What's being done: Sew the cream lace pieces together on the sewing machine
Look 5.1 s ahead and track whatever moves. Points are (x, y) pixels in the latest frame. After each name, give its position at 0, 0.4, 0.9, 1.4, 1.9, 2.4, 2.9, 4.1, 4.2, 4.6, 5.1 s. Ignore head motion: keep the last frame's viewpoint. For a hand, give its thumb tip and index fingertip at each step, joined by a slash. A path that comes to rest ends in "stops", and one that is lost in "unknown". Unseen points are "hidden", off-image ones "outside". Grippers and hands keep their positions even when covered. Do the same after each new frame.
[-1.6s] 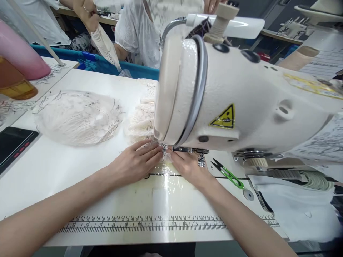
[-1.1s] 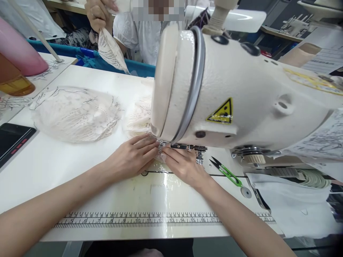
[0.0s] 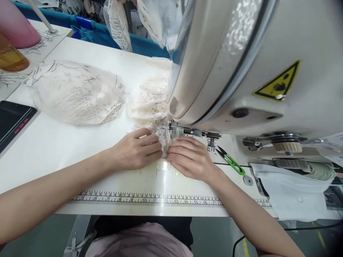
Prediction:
cream lace piece: (158, 140) (161, 141) (161, 141) (162, 141) (164, 138) (160, 135) (158, 133) (154, 125) stops
left hand: (160, 150)/(157, 153) (161, 154)/(170, 136) (161, 150)/(171, 137) (161, 150)/(171, 136) (166, 148)/(174, 136) (164, 146)/(166, 143) (164, 141)/(165, 137) (163, 142)/(171, 135) (163, 141)/(171, 134) (162, 141)/(168, 136) (165, 142)/(170, 134)
right hand: (170, 158)/(168, 160) (172, 154)/(167, 156) (170, 154)/(166, 156) (176, 150)/(170, 154) (179, 145)/(177, 146) (175, 147)/(170, 149) (174, 145)/(168, 146) (177, 137)/(174, 135) (176, 136)/(175, 135) (176, 140)/(174, 134) (173, 144)/(170, 135)

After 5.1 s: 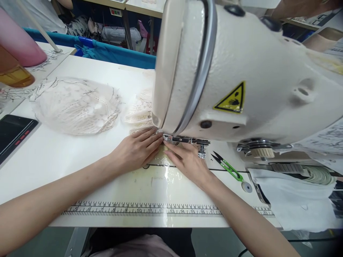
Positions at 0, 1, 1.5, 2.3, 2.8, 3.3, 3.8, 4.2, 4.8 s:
cream lace piece: (78, 106) (78, 106) (74, 106) (63, 141) (149, 182) (154, 168) (152, 166) (152, 164) (149, 156)
left hand: (159, 149)/(164, 141) (159, 151)/(162, 137) (97, 117)/(100, 121) (44, 131)/(43, 129) (159, 153)/(159, 148) (163, 158)/(168, 145) (162, 157)/(168, 145) (163, 156)/(167, 144) (145, 191)/(150, 190)
right hand: (167, 150)/(164, 142) (176, 147)/(176, 138) (175, 146)/(175, 138) (174, 144)/(172, 138) (182, 143)/(175, 140) (175, 146)/(166, 141) (177, 147)/(165, 139) (177, 146)/(167, 139) (179, 158)/(170, 163)

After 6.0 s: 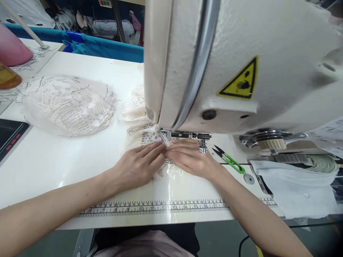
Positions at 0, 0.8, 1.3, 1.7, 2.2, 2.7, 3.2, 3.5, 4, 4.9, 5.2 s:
cream lace piece: (151, 148) (152, 149) (150, 144) (151, 143) (152, 141) (153, 140) (150, 139) (149, 137) stops
left hand: (157, 160)/(164, 156) (156, 156)/(166, 151) (150, 154)/(157, 149) (150, 151)/(158, 147) (152, 151)/(163, 141) (157, 154)/(165, 140) (154, 152)/(164, 143) (152, 150)/(159, 140) (148, 148)/(159, 140) (158, 153)/(164, 139) (159, 152)/(164, 138)
right hand: (172, 155)/(167, 157) (174, 152)/(167, 151) (165, 153)/(159, 154) (167, 151)/(159, 151) (171, 147)/(164, 146) (174, 143)/(170, 142) (175, 142)/(168, 140) (169, 147)/(161, 148) (168, 148)/(161, 150) (174, 144)/(168, 141) (179, 140)/(170, 137)

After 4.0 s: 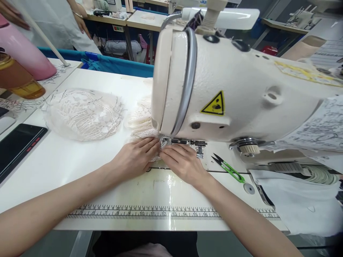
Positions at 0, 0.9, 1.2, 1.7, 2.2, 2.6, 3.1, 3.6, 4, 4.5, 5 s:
left hand: (151, 154)/(161, 146) (160, 159)/(165, 146) (161, 158)/(166, 145) (162, 158)/(168, 149) (158, 159)/(169, 152) (156, 158)/(164, 151) (155, 155)/(162, 148) (157, 152)/(161, 144) (159, 154)/(164, 145) stops
right hand: (169, 154)/(162, 155) (175, 150)/(169, 148) (179, 147)/(171, 144) (174, 153)/(168, 156) (173, 158)/(167, 160) (169, 157)/(162, 159) (168, 154)/(162, 156) (172, 151)/(164, 153) (173, 150)/(166, 149) (172, 148)/(166, 147) (165, 157)/(164, 146)

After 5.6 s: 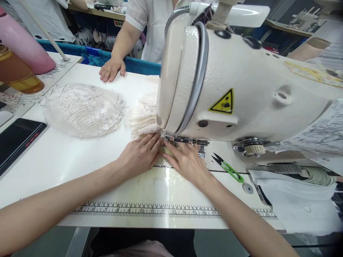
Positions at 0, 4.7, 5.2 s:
cream lace piece: (148, 133) (157, 129) (157, 129)
cream lace piece: (84, 110) (68, 115) (138, 163)
left hand: (162, 151)/(163, 141) (94, 119)/(94, 114) (129, 150)/(132, 154)

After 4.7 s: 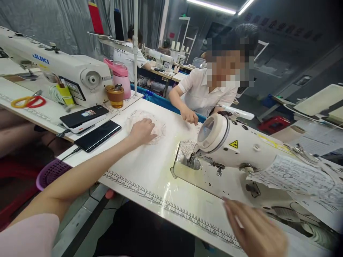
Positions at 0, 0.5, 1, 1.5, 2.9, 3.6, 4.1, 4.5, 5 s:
cream lace piece: (147, 127) (179, 165) (183, 181) (182, 174) (184, 161) (183, 165) stops
left hand: (156, 132)/(155, 130) (176, 156)/(172, 160) (191, 178)/(192, 174) (190, 168)/(193, 163) (184, 168)/(182, 164) (182, 167)/(192, 166) (179, 165)/(192, 165) (178, 167)/(190, 163) (184, 171)/(191, 163)

